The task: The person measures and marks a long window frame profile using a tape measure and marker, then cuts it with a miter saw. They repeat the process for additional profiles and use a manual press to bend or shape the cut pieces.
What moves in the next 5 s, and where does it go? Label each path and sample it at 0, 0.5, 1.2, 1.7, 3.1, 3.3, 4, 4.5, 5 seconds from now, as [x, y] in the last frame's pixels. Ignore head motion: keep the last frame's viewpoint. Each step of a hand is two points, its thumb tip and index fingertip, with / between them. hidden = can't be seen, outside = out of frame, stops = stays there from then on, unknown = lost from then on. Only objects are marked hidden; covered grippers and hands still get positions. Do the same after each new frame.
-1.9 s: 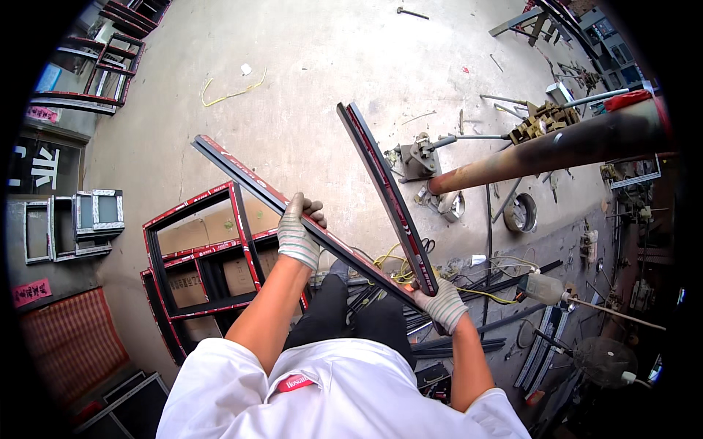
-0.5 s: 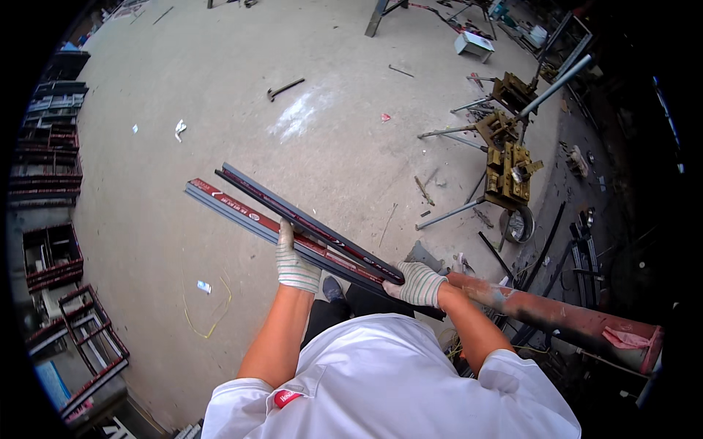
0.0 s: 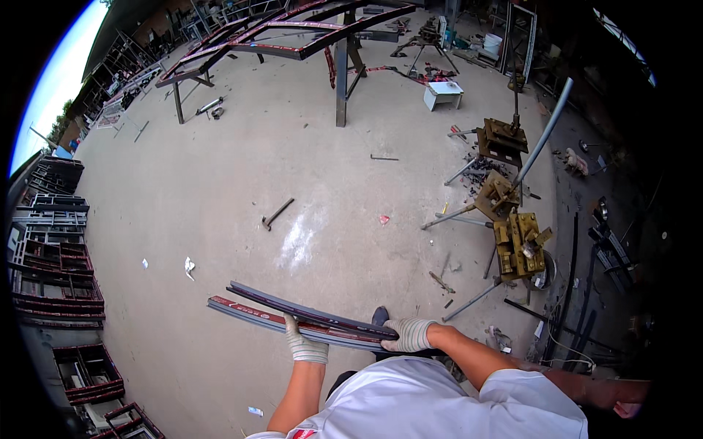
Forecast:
bundle of dark window profiles: [316, 334] [330, 171] [384, 77] [420, 53] [503, 73] [506, 86] [484, 123] [482, 128] [488, 120]
window profile with red film: [313, 317] [331, 162] [386, 75] [423, 55] [507, 77] [510, 88] [494, 124] [487, 128] [488, 121]
window profile with red film: [315, 312] [334, 152] [390, 67] [426, 49] [511, 72] [515, 84] [497, 122] [490, 124] [491, 116]
left hand: [282, 312]/[302, 311] [309, 154]/[325, 159] [375, 66]/[382, 73] [415, 48]/[421, 54] [511, 75]/[509, 75] [513, 88]/[509, 88] [492, 112]/[489, 116] [489, 118]/[484, 122] [504, 122]/[499, 127]
right hand: [385, 345]/[388, 334] [382, 189]/[393, 195] [413, 90]/[421, 103] [442, 64]/[449, 76] [497, 70]/[497, 77] [499, 81]/[499, 86] [481, 119]/[479, 124] [473, 119]/[469, 123] [477, 114]/[473, 118]

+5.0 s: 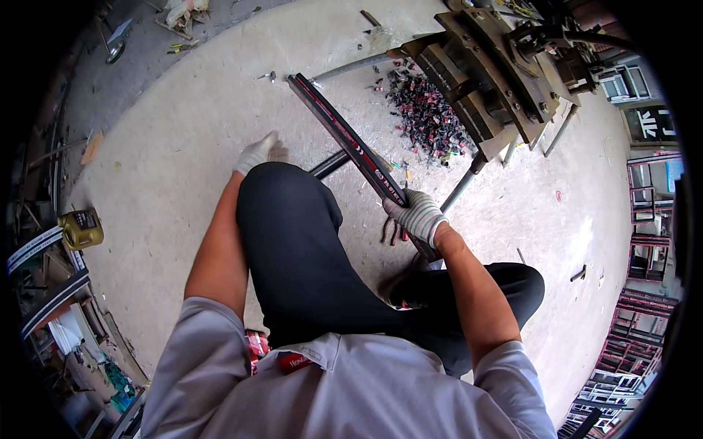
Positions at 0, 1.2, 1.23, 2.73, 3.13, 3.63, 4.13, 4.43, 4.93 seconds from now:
window profile with red film: [357, 160] [366, 118] [369, 120] [399, 106] [388, 106] [358, 110] [359, 103] stops
window profile with red film: [364, 154] [388, 148] [388, 157] [368, 194] stops
left hand: [273, 130]/[281, 144] [376, 97]/[365, 102] [381, 97]/[369, 102] [369, 125]/[366, 89] [361, 130]/[351, 94] [335, 132]/[313, 122] [340, 119]/[314, 113] stops
right hand: [385, 203]/[395, 206] [396, 191]/[398, 197] [396, 196]/[399, 202] [456, 106]/[444, 106] [437, 98]/[427, 100] [414, 92]/[403, 98] [422, 83]/[410, 88] stops

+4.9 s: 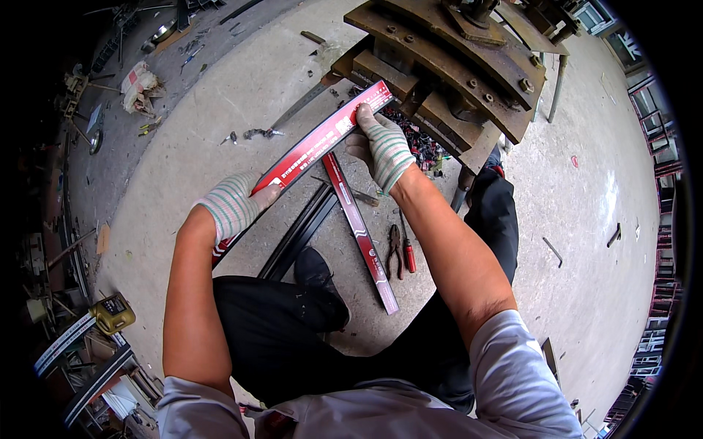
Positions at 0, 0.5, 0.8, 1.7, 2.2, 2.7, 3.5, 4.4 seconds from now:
window profile with red film: [297, 161] [295, 161] [291, 161] [290, 164] [298, 168] [307, 172] [315, 162] [332, 149]
left hand: [280, 189]/[259, 193] [281, 184]/[257, 193] [280, 183]/[257, 196] [280, 185]/[255, 198] [290, 187]/[264, 197] [296, 188]/[275, 194] [300, 179]/[292, 180] [313, 164]/[304, 168]
right hand: [362, 104]/[353, 116] [364, 103]/[354, 114] [369, 101]/[355, 113] [374, 99]/[359, 110] [374, 99]/[361, 112] [352, 123]/[341, 137] [365, 193]/[363, 203] [413, 216]/[408, 224]

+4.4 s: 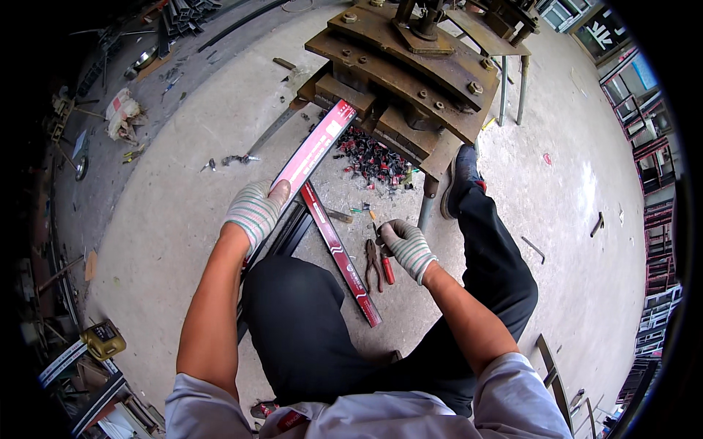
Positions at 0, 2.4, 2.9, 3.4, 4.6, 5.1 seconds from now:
window profile with red film: [299, 168] [255, 218] [255, 218] [255, 218] [255, 218] [261, 214]
long black press lever: hidden outside [586, 46] [623, 113] [638, 215] outside

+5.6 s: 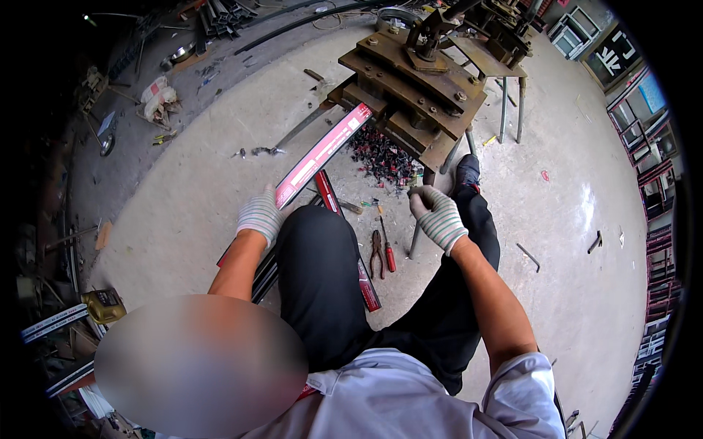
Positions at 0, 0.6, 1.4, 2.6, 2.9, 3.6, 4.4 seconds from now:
window profile with red film: [297, 179] [301, 165] [267, 203] [292, 130] [270, 106] [302, 158] [309, 157]
left hand: [292, 205]/[270, 193] [264, 209]/[259, 202] [239, 259]/[226, 256] [278, 121]/[262, 112] [286, 108]/[278, 103] [282, 209]/[276, 177] [290, 207]/[284, 174]
right hand: [413, 199]/[411, 195] [406, 205]/[405, 204] [408, 205]/[408, 204] [373, 196]/[385, 192] [366, 198]/[372, 175] [366, 208]/[370, 196] [363, 210]/[367, 199]

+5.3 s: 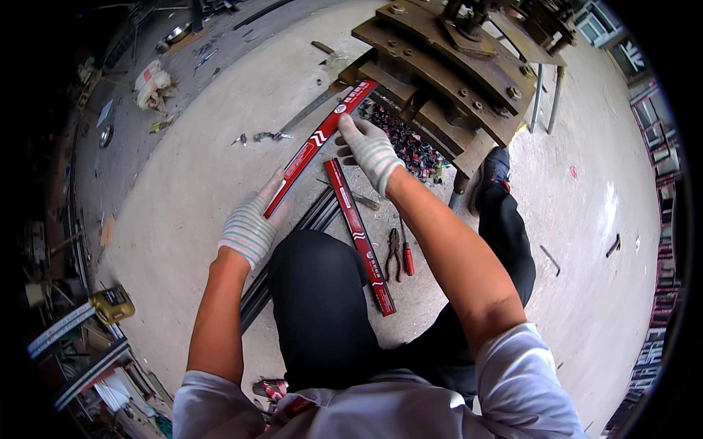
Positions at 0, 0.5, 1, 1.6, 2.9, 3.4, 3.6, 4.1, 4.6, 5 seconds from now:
window profile with red film: [311, 148] [306, 149] [308, 148] [305, 149] [308, 153] [306, 154] [307, 155] [308, 158] [303, 156] [294, 158]
left hand: [280, 207]/[278, 172] [276, 205]/[274, 173] [277, 204]/[275, 173] [272, 206]/[272, 171] [279, 206]/[279, 170] [276, 203]/[277, 168] [276, 204]/[277, 168] [280, 206]/[281, 171] [273, 205]/[276, 168] [264, 203]/[269, 164]
right hand: [340, 116]/[340, 132] [337, 101]/[331, 119] [341, 100]/[337, 114] [341, 101]/[335, 115] [340, 104]/[338, 117] [337, 100]/[335, 115] [338, 102]/[336, 116] [340, 104]/[338, 120] [341, 102]/[337, 117] [340, 100]/[337, 114]

